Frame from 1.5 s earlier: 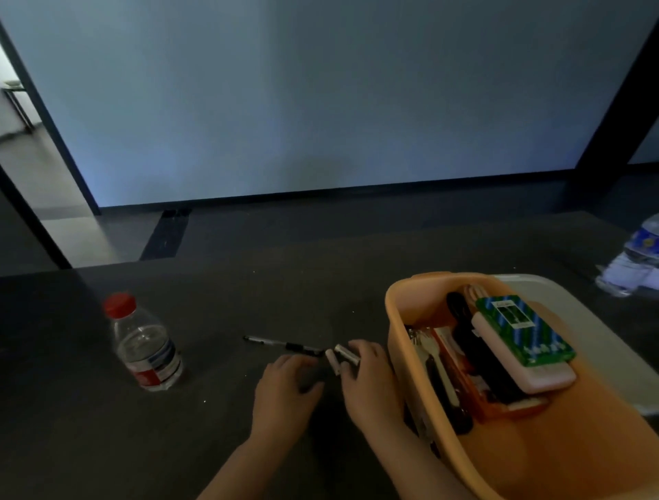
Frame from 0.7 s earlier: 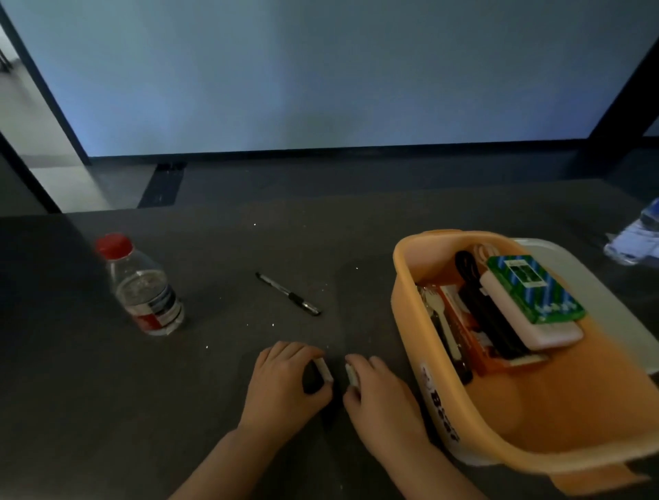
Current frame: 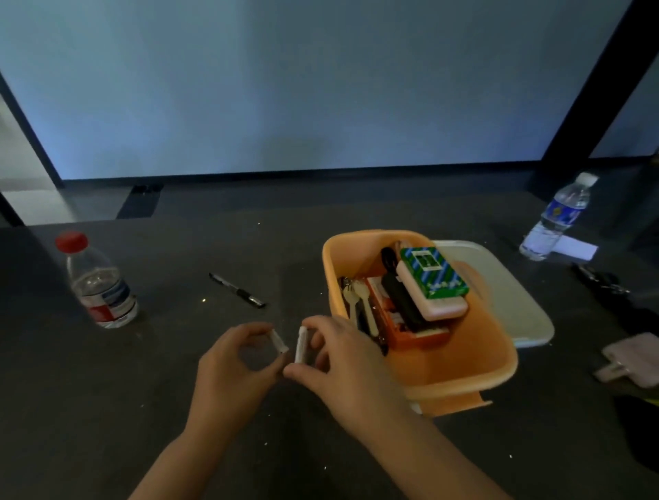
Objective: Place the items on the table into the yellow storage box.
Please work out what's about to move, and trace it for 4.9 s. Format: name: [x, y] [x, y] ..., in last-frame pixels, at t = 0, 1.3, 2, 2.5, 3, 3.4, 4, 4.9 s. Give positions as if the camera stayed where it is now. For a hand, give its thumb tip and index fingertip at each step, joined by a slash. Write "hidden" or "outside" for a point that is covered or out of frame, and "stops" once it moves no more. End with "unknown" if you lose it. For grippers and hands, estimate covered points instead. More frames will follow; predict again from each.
black and clear pen: [237, 290] [237, 290] [237, 290] [232, 288] [261, 255] [365, 279] hidden hidden
small red-capped water bottle: [100, 285] [100, 285] [100, 285] [94, 277] [185, 254] [292, 231] [307, 219] [419, 331]
left hand: [290, 364]/[276, 329] [348, 262]/[352, 250] [159, 339]/[138, 317] [123, 282]/[64, 256] [213, 268]/[159, 233] [321, 250]/[274, 204] [336, 239]/[292, 193] [368, 313]/[360, 281]
right hand: [281, 368]/[292, 313] [364, 264]/[361, 247] [235, 315]/[241, 284] [237, 292]/[243, 282] [265, 271]/[269, 264] [377, 280]/[378, 276] [358, 270]/[366, 263] [401, 354]/[404, 307]

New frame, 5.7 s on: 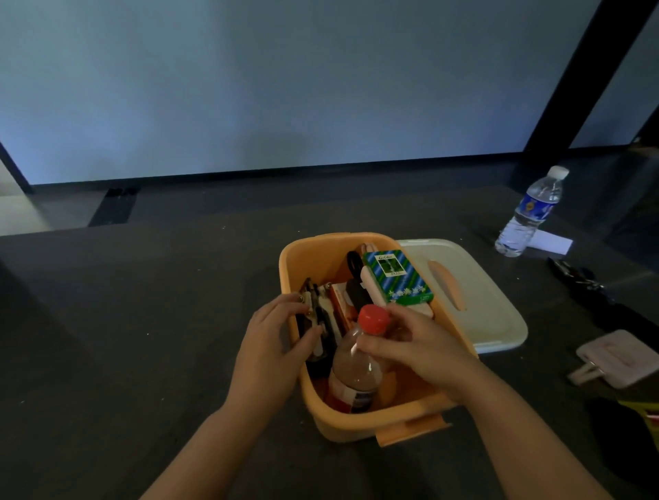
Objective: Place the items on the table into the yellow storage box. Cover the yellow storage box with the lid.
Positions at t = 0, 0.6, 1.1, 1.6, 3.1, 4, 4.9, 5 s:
small red-capped water bottle: [357, 366] [380, 378] [375, 384] [175, 333] stops
yellow storage box: [371, 335] [371, 335] [371, 335] [378, 332] [316, 343] [172, 341] [121, 342] [121, 342]
left hand: [317, 331]/[311, 302] [316, 331]/[317, 311] [317, 332]/[320, 312] [312, 306]/[314, 288] [208, 322]/[214, 279] [90, 371]/[91, 342] [307, 351]/[318, 327] [326, 359]/[335, 337]
right hand: [354, 346]/[357, 319] [403, 361]/[408, 348] [412, 365]/[411, 346] [284, 391]/[296, 365] [398, 358]/[423, 314] [242, 308]/[249, 264] [379, 331]/[381, 307] [402, 335]/[405, 312]

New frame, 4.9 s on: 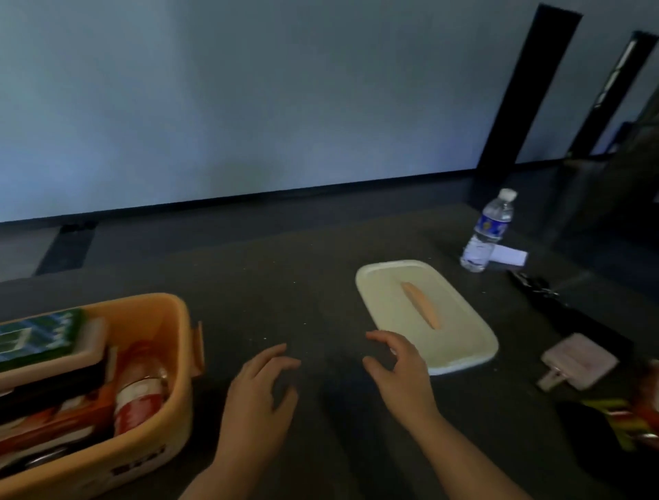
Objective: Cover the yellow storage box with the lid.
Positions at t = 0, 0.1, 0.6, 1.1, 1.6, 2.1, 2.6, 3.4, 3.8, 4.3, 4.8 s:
cream lid with orange handle: [425, 312] [425, 312] [428, 317] [419, 328] [241, 316] [73, 371] [43, 388] [238, 299] [251, 297] [238, 303] [151, 335]
green striped card box: [36, 338] [36, 338] [36, 338] [36, 338] [36, 338] hidden hidden outside outside [11, 445] outside
left hand: [295, 390]/[305, 364] [314, 395]/[322, 372] [330, 373]/[322, 345] [320, 368]/[317, 339] [82, 396]/[67, 350] outside outside [21, 353]/[11, 318] [20, 376]/[14, 323] [42, 439]/[42, 367] [9, 353]/[0, 316]
right hand: [365, 360]/[364, 336] [387, 361]/[388, 339] [412, 318]/[424, 299] [405, 317]/[407, 311] [230, 302]/[221, 277] [75, 351]/[58, 329] [47, 362]/[32, 341] [227, 281]/[214, 258] [244, 284]/[233, 259] [232, 286]/[224, 259] [142, 316]/[127, 292]

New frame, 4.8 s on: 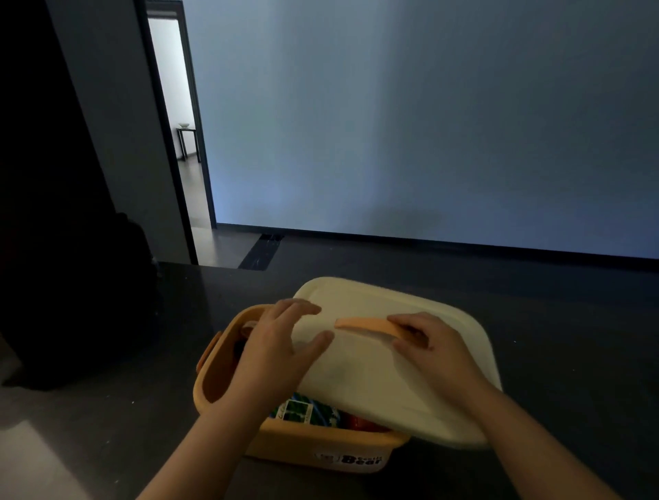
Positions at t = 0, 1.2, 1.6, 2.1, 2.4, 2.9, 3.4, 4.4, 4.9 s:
cream lid with orange handle: [391, 356] [302, 366] [304, 367] [302, 368] [312, 371] [320, 367] [320, 365] [313, 380] [313, 380]
left hand: [330, 336]/[326, 308] [355, 369]/[354, 333] [356, 370]/[354, 336] [357, 369]/[352, 335] [292, 352]/[287, 326] [242, 361]/[209, 343] [238, 362]/[217, 342] [414, 399]/[411, 357] outside
right hand: [392, 337]/[385, 314] [388, 377]/[409, 367] [385, 378]/[408, 349] [385, 377]/[404, 345] [349, 379]/[341, 333] [277, 374]/[268, 345] [276, 374]/[267, 346] [455, 434]/[448, 390] outside

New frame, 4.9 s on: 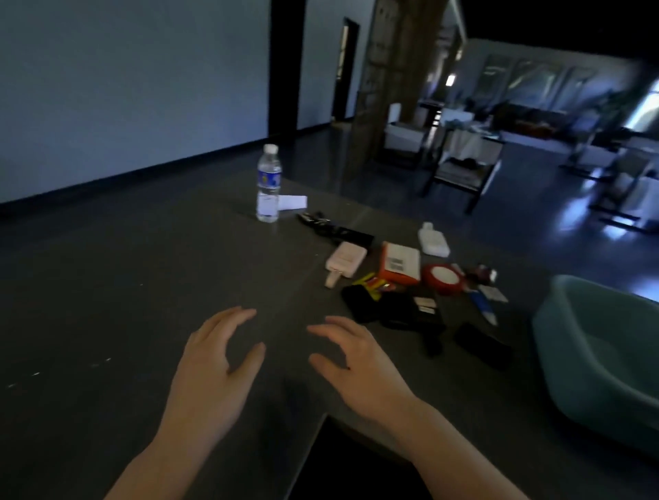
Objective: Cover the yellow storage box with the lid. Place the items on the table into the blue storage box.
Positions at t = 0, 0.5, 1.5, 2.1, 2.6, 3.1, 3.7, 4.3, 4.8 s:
blue storage box: [602, 356] [602, 356] [604, 372] [582, 415] [588, 401] [437, 350] [243, 359] [215, 322] [205, 300]
left hand: [263, 345]/[261, 310] [493, 347]/[488, 314] [628, 377]/[621, 343] [576, 351]/[555, 316] [572, 337]/[551, 307] [419, 333]/[392, 306] [138, 381]/[93, 351] [221, 327]/[211, 307] [237, 300]/[234, 288]
right hand: [309, 353]/[305, 323] [531, 372]/[521, 335] outside outside outside [575, 357]/[585, 308] [328, 334]/[337, 289] [282, 309]/[308, 282] [257, 323]/[299, 270]

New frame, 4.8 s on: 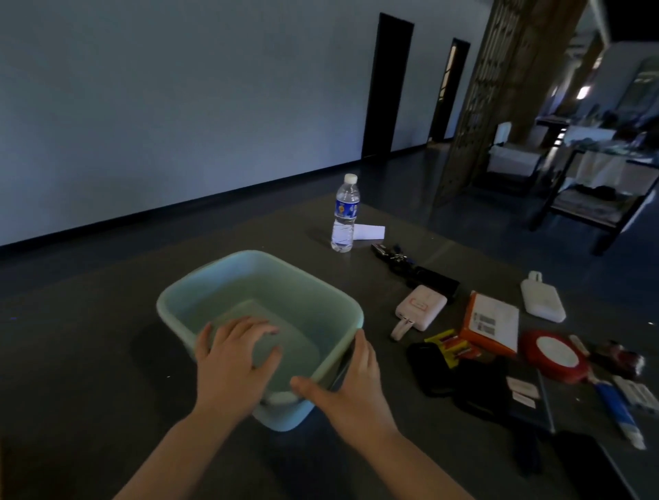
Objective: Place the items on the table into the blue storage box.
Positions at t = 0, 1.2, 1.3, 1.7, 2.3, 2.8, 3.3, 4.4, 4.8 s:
blue storage box: [263, 330] [281, 337] stops
pink power bank with strap: [421, 306] [428, 305] [427, 306] [422, 309] [399, 244] [197, 281] [170, 293] [261, 276] [284, 265]
small black square device: [429, 368] [441, 333] [454, 328] [473, 326] [466, 299] [281, 284] [245, 312] hidden hidden
left hand: [279, 349]/[280, 334] [429, 290]/[430, 277] [431, 294]/[429, 280] [440, 323]/[417, 294] [413, 267]/[397, 241] [217, 300]/[165, 258] [183, 308]/[127, 266] [264, 291]/[241, 270] [283, 290]/[254, 263]
right hand: [291, 386]/[353, 322] [429, 341]/[453, 309] [440, 336]/[463, 303] [460, 333]/[481, 302] [446, 311]/[471, 270] [271, 304]/[278, 269] [239, 324]/[251, 299] [267, 248]/[262, 261] [249, 259]/[276, 250]

